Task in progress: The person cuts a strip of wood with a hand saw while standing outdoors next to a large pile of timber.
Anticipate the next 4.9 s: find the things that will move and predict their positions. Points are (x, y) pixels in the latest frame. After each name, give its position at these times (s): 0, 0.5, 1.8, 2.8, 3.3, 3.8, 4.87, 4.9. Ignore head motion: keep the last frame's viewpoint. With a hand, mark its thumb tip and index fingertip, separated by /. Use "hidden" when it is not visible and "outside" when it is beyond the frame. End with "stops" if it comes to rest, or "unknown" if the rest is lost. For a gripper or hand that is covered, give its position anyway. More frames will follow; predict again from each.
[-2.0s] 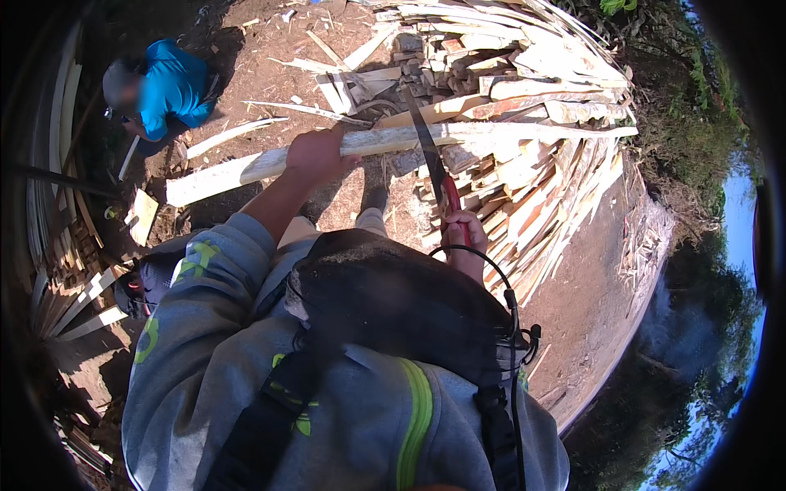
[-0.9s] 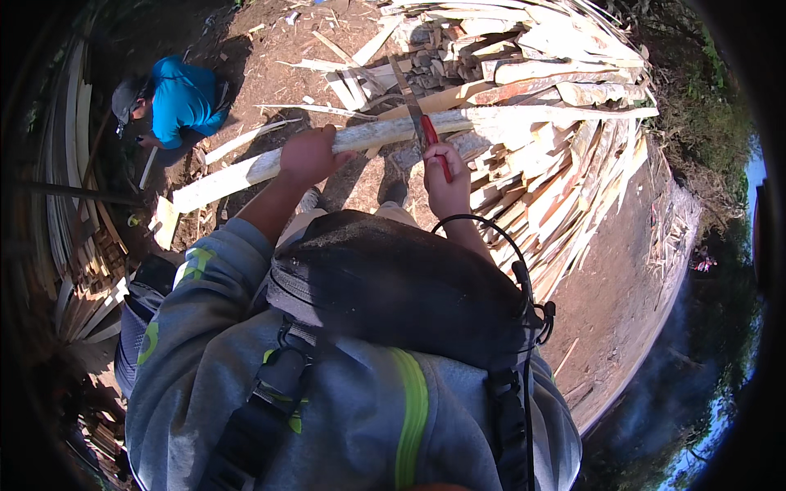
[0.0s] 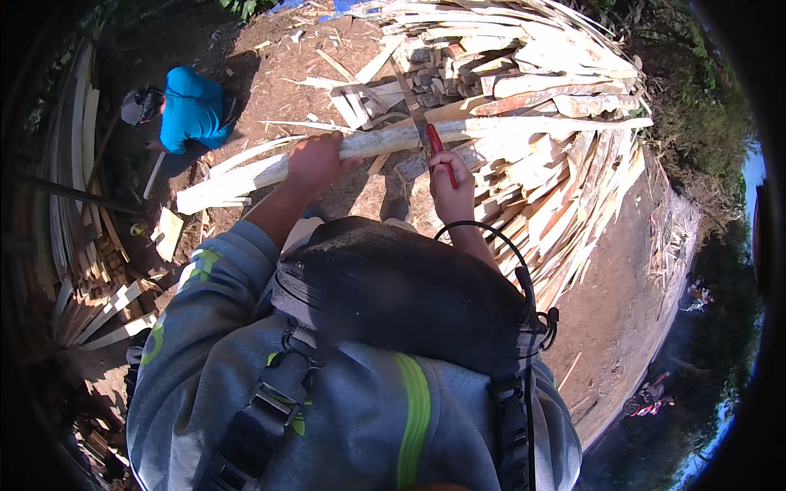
hand saw with red handle: (421, 123) (418, 117) (412, 111) (420, 139) (429, 155) (433, 163) (417, 130) (413, 125)
right hand: (437, 167)/(430, 166) (432, 159)/(427, 157) (427, 150)/(421, 149) (445, 183)/(438, 181) (456, 203)/(450, 201) (461, 212)/(455, 212) (437, 174)/(433, 175) (428, 160)/(424, 161)

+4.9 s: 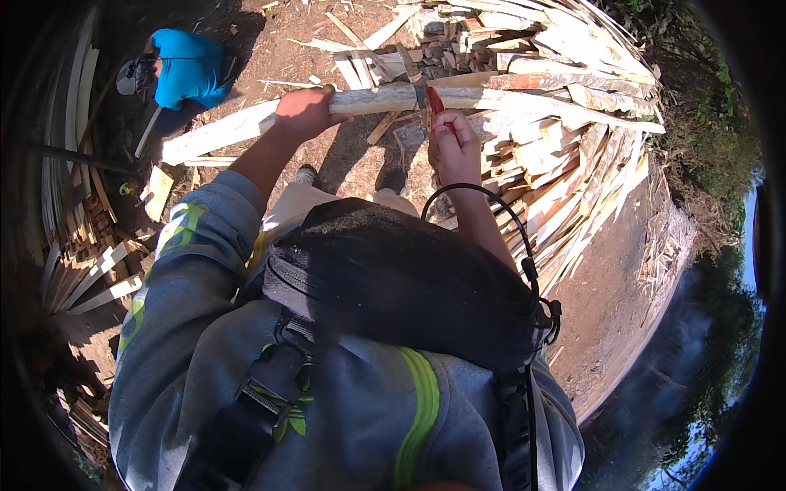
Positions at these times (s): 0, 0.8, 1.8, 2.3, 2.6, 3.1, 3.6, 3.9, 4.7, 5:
hand saw with red handle: (424, 91) (445, 131) (430, 94) (425, 90) (429, 119) (435, 126) (430, 121) (411, 70) (415, 88) (433, 149)
right hand: (436, 131)/(431, 130) (474, 188)/(469, 190) (450, 134)/(446, 136) (437, 125)/(435, 130) (445, 166)/(445, 171) (457, 178)/(455, 183) (450, 172)/(448, 177) (424, 94)/(420, 101) (421, 122)/(419, 131) (452, 205)/(450, 212)

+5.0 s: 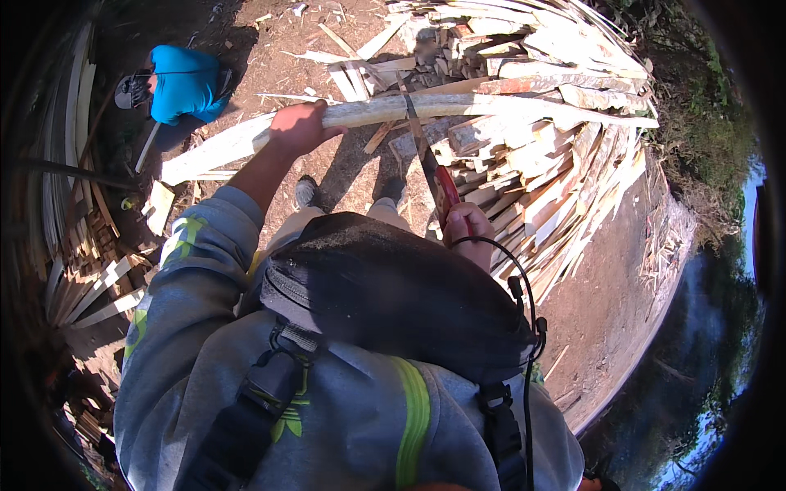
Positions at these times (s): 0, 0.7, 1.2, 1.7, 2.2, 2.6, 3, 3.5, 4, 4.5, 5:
hand saw with red handle: (427, 157) (437, 162) (462, 140) (484, 125) (636, 82) (518, 129) (437, 128) (423, 123) (422, 143) (429, 152) (429, 157)
long pale wood strip: (388, 109) (392, 114) (389, 110) (398, 128) (401, 120) (403, 117) (386, 115) (388, 120) stops
left hand: (344, 133)/(324, 108) (349, 139)/(323, 120) (345, 136)/(322, 116) (333, 145)/(334, 131) (318, 161)/(316, 153) (329, 155)/(315, 124) (316, 152)/(305, 127) (335, 161)/(315, 147) (336, 163)/(320, 143) (341, 153)/(318, 140) (334, 155)/(313, 145)
right hand: (447, 211)/(445, 218) (450, 219)/(448, 225) (526, 144)/(514, 140) (558, 107)/(538, 87) (717, 115)/(698, 147) (539, 194)/(544, 165) (450, 189)/(461, 162) (443, 194)/(449, 166) (441, 214)/(444, 190) (445, 214)/(451, 190) (443, 216)/(441, 210)

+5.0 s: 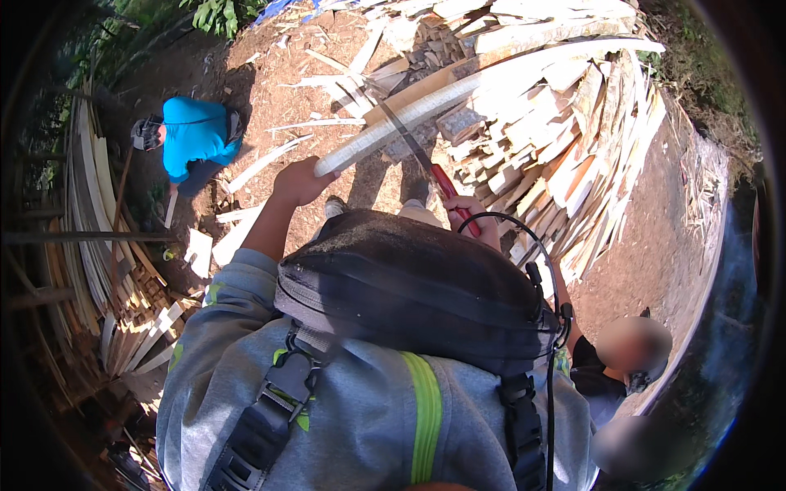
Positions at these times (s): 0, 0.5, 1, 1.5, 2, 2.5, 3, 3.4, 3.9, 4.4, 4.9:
hand saw with red handle: (422, 157) (413, 132) (419, 150) (412, 142) (411, 140) (406, 129) (405, 125) (363, 92) (409, 137) (406, 117) (397, 89)
long pale wood strip: (384, 130) (386, 133) (389, 135) (387, 135) (386, 136) (389, 136) (389, 135) (386, 136) (383, 131) (373, 113) (376, 109)
left hand: (339, 175)/(319, 170) (344, 167)/(326, 178) (350, 172)/(329, 178) (351, 173)/(328, 177) (353, 173)/(329, 177) (355, 174)/(332, 178) (355, 175)/(331, 178) (355, 175)/(332, 178) (348, 171)/(325, 170) (333, 151)/(303, 148) (335, 151)/(302, 149)
right hand: (449, 213)/(446, 207) (443, 186)/(440, 182) (450, 207)/(447, 203) (442, 188)/(439, 185) (449, 183)/(445, 183) (433, 167)/(429, 167) (430, 163)/(426, 161) (400, 137)/(396, 134) (446, 189)/(443, 187) (439, 179)/(435, 177) (421, 142)/(418, 140)

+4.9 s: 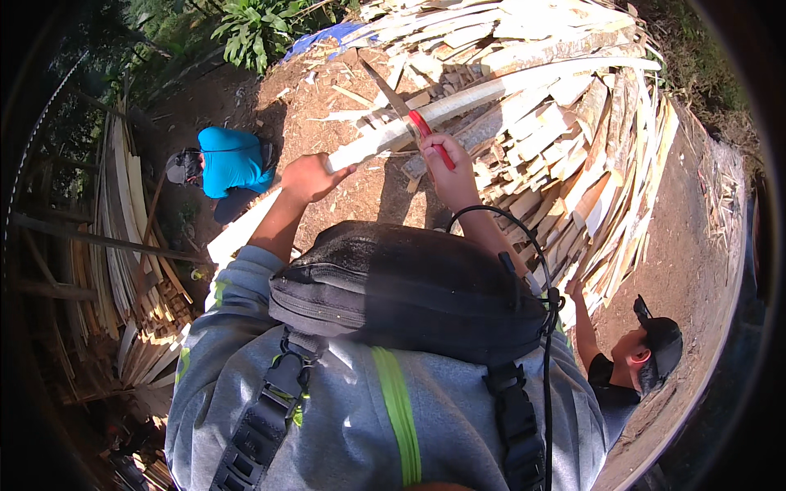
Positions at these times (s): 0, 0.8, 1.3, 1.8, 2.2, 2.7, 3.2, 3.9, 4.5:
hand saw with red handle: (405, 112) (407, 136) (407, 98) (405, 89) (405, 88) (413, 88) (415, 101) (422, 96) (408, 83)
long pale wood strip: (391, 134) (385, 130) (397, 125) (392, 119) (392, 115) (381, 107) (372, 95) (385, 109) (379, 104)
left hand: (355, 172)/(326, 173) (341, 171)/(312, 176) (351, 166)/(324, 170) (347, 160)/(315, 166) (343, 157)/(310, 162) (334, 143)/(305, 145) (323, 133)/(298, 138) (349, 147)/(319, 147) (337, 140)/(310, 145)
right hand: (430, 158)/(428, 156) (432, 190)/(428, 186) (435, 148)/(430, 148) (431, 140)/(427, 138) (427, 137)/(424, 136) (434, 137)/(428, 136) (431, 155)/(428, 152) (437, 148)/(432, 146) (433, 134)/(428, 135)

